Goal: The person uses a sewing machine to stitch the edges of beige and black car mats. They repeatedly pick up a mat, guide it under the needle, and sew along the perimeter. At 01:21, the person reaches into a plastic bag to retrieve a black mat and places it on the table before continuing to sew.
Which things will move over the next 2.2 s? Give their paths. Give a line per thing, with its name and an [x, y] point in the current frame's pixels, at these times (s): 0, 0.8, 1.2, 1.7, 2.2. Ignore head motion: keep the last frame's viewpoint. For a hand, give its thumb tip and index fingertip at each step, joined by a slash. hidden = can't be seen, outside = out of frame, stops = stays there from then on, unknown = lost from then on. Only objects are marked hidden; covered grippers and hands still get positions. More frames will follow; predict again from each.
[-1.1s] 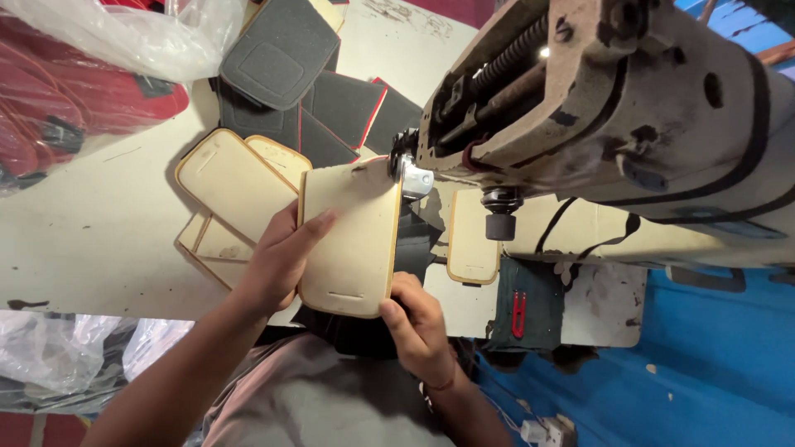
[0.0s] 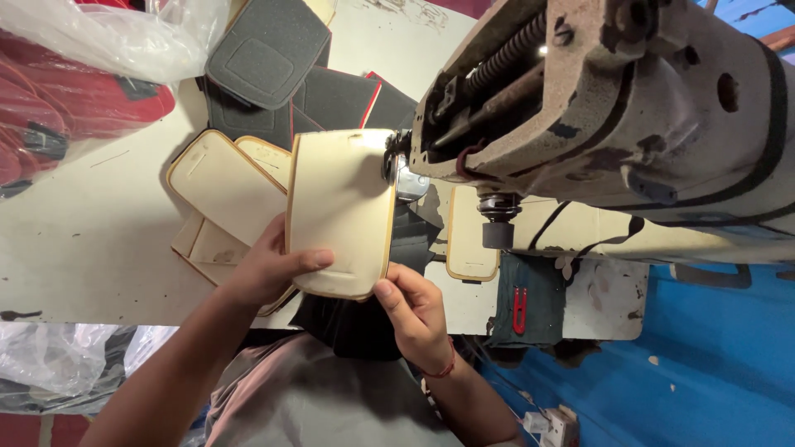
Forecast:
beige mat with tan edge trim: [342, 214] [342, 153] [343, 128] [317, 182] [320, 185]
left hand: [326, 255]/[340, 214] [345, 187]/[340, 146] [350, 151]/[339, 112] [340, 219]/[343, 188] [365, 209]/[351, 173]
right hand: [379, 285]/[362, 283] [391, 228]/[377, 237] [359, 302]/[360, 294] stops

